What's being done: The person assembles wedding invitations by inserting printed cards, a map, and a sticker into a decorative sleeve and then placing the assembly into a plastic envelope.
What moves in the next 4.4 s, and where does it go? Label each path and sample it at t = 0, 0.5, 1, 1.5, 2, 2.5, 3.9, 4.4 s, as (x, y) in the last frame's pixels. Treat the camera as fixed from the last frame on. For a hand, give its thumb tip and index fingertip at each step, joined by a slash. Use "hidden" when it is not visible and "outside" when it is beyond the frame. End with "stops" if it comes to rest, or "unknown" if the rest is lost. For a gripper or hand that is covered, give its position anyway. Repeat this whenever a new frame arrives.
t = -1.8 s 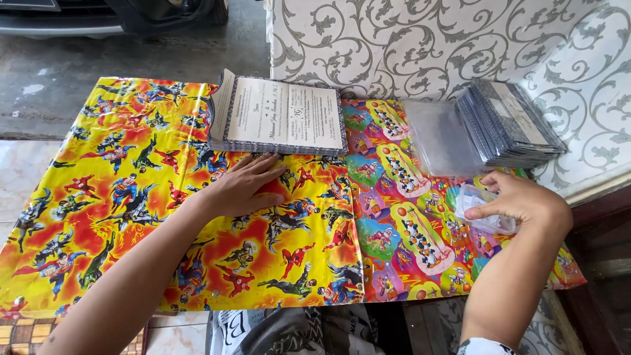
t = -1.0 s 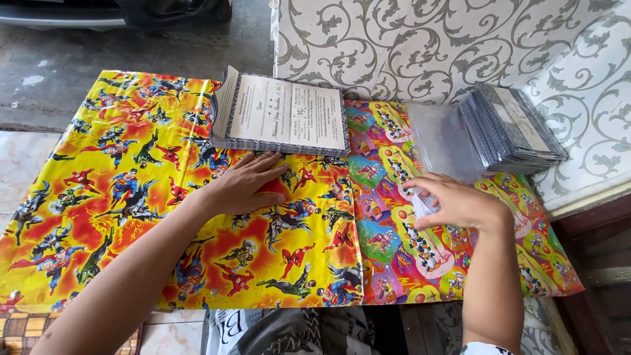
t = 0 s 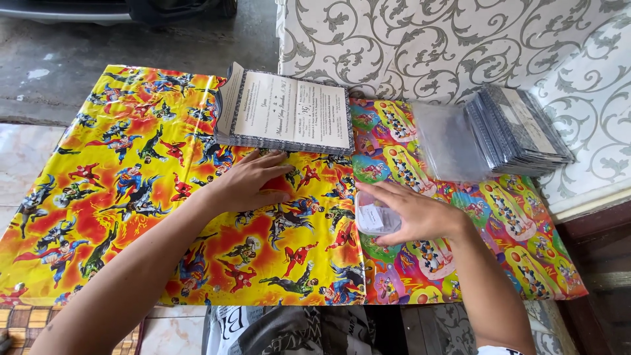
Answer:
small clear plastic container of labels: (378, 213) (345, 200) (327, 186) (326, 183) (327, 181) (324, 183) (323, 190) (327, 191)
clear plastic container lid: (378, 211) (345, 198) (327, 184) (326, 181) (327, 179) (324, 181) (323, 188) (330, 193)
left hand: (290, 198)/(290, 168) (314, 220)/(317, 171) (320, 211)/(313, 170) (312, 209)/(310, 169) (310, 206)/(310, 165) (316, 207)/(310, 173) (317, 206)/(311, 184) (318, 196)/(306, 188)
right hand: (381, 248)/(357, 184) (342, 231)/(329, 175) (325, 214)/(309, 162) (304, 185)/(302, 161) (319, 181)/(308, 157) (307, 159)/(305, 158) (300, 166)/(301, 169) (292, 185)/(303, 180)

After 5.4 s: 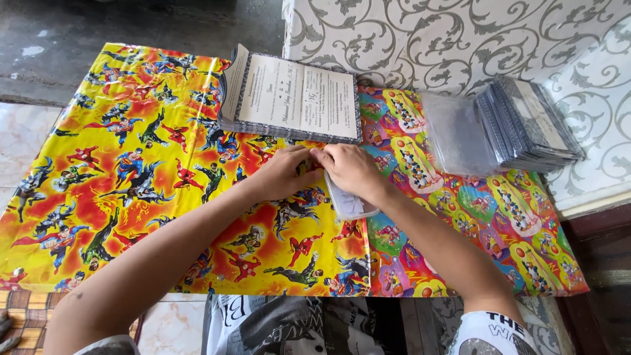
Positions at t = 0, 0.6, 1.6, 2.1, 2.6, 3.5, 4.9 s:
small clear plastic container of labels: (350, 195) (339, 193) (338, 197) (333, 201) (335, 198) (334, 189) (331, 207)
clear plastic container lid: (350, 194) (339, 191) (338, 195) (333, 199) (335, 196) (335, 186) hidden
left hand: (323, 176)/(316, 167) (322, 219)/(318, 176) (323, 225)/(321, 173) (317, 230)/(319, 173) (321, 230)/(319, 171) (321, 218)/(323, 168) (312, 228)/(316, 197)
right hand: (314, 150)/(329, 171) (315, 140)/(320, 156) (307, 147)/(328, 170) (311, 147)/(336, 177) (314, 141)/(328, 162) (324, 148)/(322, 147) (304, 205)/(314, 200)

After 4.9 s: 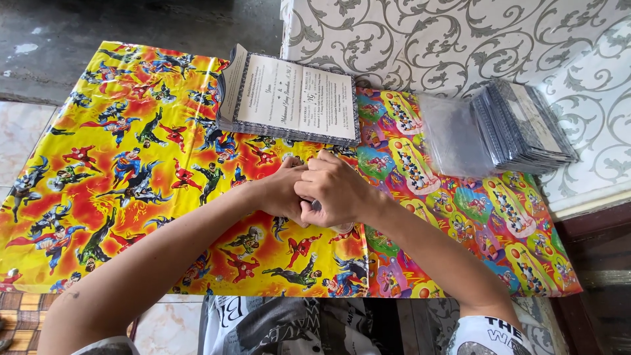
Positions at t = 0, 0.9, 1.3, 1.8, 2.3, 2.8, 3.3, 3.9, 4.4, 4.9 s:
small clear plastic container of labels: (330, 207) (328, 199) (330, 184) (336, 181) (329, 171) (320, 169) (321, 170) (321, 176) (323, 173) (337, 181)
clear plastic container lid: hidden (329, 196) (340, 174) (367, 168) (371, 160) (370, 179) (377, 178) (384, 180) (388, 188) hidden
left hand: (311, 229)/(315, 198) (310, 218)/(322, 182) (314, 215)/(313, 177) (329, 214)/(318, 180) (324, 205)/(310, 172) (312, 202)/(306, 164) (312, 204)/(307, 167) (306, 206)/(315, 167) (311, 205)/(318, 150) (331, 218)/(325, 143)
right hand: (304, 205)/(314, 200) (312, 166)/(333, 181) (335, 128)/(327, 151) (365, 114)/(365, 135) (368, 110)/(366, 130) (344, 171)/(349, 157) (347, 147)/(355, 146) (350, 146)/(349, 148) (381, 218)/(377, 165) (333, 217)/(323, 151)

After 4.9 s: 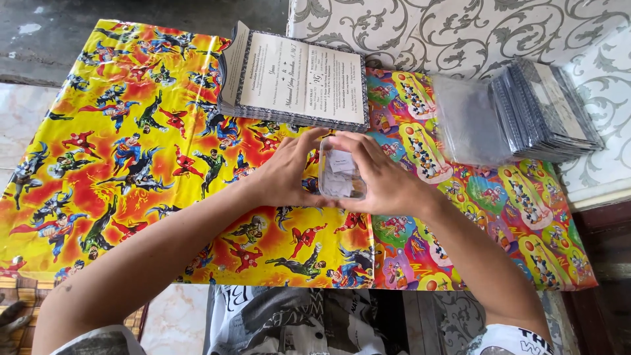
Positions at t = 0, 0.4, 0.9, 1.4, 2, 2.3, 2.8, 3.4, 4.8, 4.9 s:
small clear plastic container of labels: (342, 172) (389, 184) (391, 192) (457, 201) (495, 201) stops
navy and cream wedding invitation card: (300, 77) (300, 77) (300, 77) (300, 77) (300, 77) (300, 77) (302, 82) (313, 66) (356, 108) (363, 109)
left hand: (335, 209)/(330, 130) (332, 199)/(328, 127) (330, 195)/(328, 127) (329, 187)/(325, 127) (309, 138)/(309, 121) (259, 120)/(262, 97) (268, 115)/(266, 111) (274, 90)/(210, 36) (292, 127)/(301, 108) (298, 128)/(306, 111)
right hand: (337, 208)/(328, 138) (397, 219)/(376, 159) (381, 231)/(363, 159) (454, 232)/(435, 196) (465, 222)/(457, 163) (362, 168)/(359, 137) (305, 121)/(303, 112) (334, 76)/(325, 62) (392, 130)/(403, 107) (392, 125)/(393, 101)

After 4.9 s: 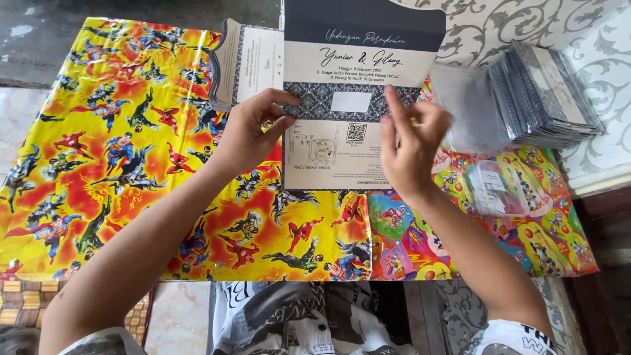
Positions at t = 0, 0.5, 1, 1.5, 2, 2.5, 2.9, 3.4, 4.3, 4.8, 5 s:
navy and cream wedding invitation card: (353, 99) (348, 99) (341, 93) (349, 97) (340, 85) (343, 94) (342, 109) (335, 102) (330, 96) (364, 95) (363, 116)
left hand: (289, 121)/(296, 103) (283, 121)/(296, 106) (278, 118)/(293, 100) (284, 119)/(297, 102) (277, 113)/(288, 93) (290, 122)/(288, 91) (283, 105)/(288, 102) (314, 130)/(311, 140) (307, 129)/(305, 136) (278, 106)/(279, 111) (288, 118)/(282, 110)
right hand: (385, 115)/(385, 89) (345, 108)/(337, 67) (400, 105)/(399, 63) (349, 114)/(328, 79) (394, 107)/(401, 75) (397, 122)/(411, 89) (404, 118)/(402, 114) (368, 131)/(360, 128) (404, 106)/(400, 108) (444, 89)/(436, 92) (450, 88)/(446, 91)

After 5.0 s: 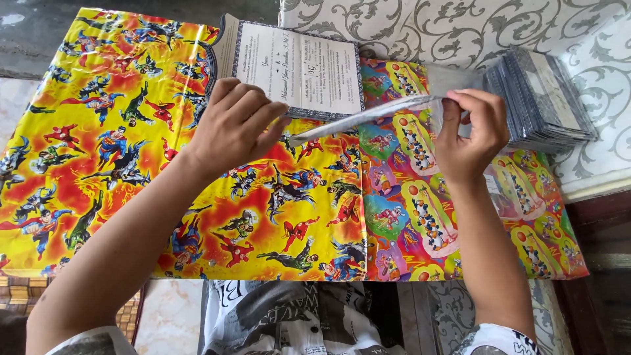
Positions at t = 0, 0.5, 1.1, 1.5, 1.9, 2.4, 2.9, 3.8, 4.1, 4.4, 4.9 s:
navy and cream wedding invitation card: (363, 117) (326, 183) (317, 199) (317, 198) (318, 198) (318, 200) (318, 201) (319, 201) (318, 202) (318, 200) (315, 197)
left hand: (287, 118)/(282, 110) (291, 142)/(291, 127) (296, 160)/(309, 164) (271, 157)/(286, 162) (253, 163)/(264, 160) (291, 167)/(315, 163) (291, 168)/(314, 165) (245, 173)/(266, 160) (242, 173)/(264, 163) (243, 172)/(261, 163) (276, 169)/(285, 156)
right hand: (450, 92)/(446, 95) (378, 140)/(378, 155) (335, 166)/(321, 161) (355, 165)/(346, 169) (375, 165)/(368, 173) (361, 165)/(353, 165) (332, 172)/(322, 164) (369, 169)/(355, 172) (377, 167)/(361, 170) (386, 171)/(374, 174) (329, 174)/(317, 159)

